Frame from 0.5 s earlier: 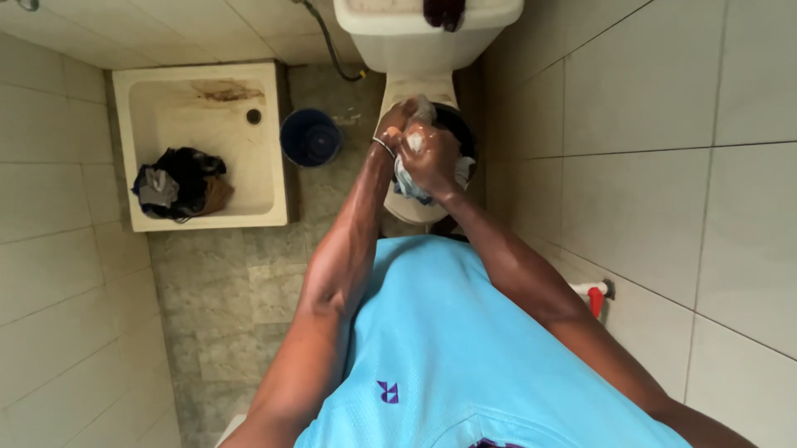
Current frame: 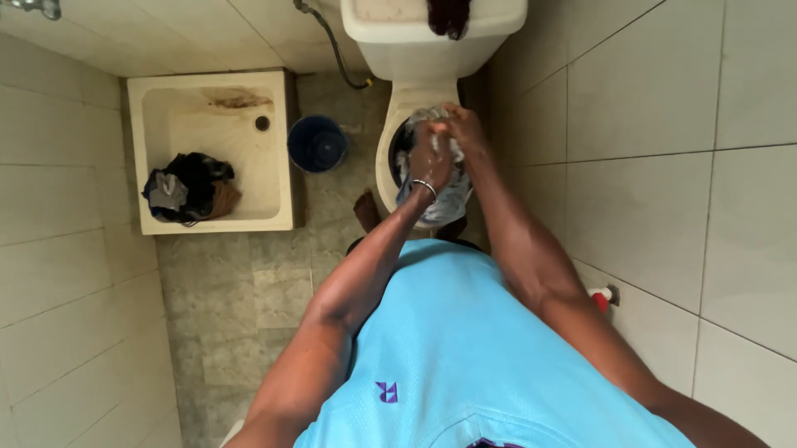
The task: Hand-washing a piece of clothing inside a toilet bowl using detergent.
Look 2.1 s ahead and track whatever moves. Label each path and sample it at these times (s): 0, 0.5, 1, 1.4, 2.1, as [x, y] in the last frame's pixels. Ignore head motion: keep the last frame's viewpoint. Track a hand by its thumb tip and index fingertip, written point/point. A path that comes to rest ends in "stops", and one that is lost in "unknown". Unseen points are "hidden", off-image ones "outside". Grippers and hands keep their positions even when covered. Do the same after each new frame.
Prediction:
wet blue-grey garment: [441, 172] [424, 173] [439, 172] [429, 175] [428, 179]
left hand: [443, 124]/[436, 121] [428, 123]/[418, 122] [429, 122]/[431, 140] [428, 121]/[438, 129] [431, 119]/[441, 124]
right hand: [440, 112]/[432, 112] [406, 132]/[418, 128] [432, 120]/[431, 109] [422, 153]/[426, 131] [425, 124]/[433, 134]

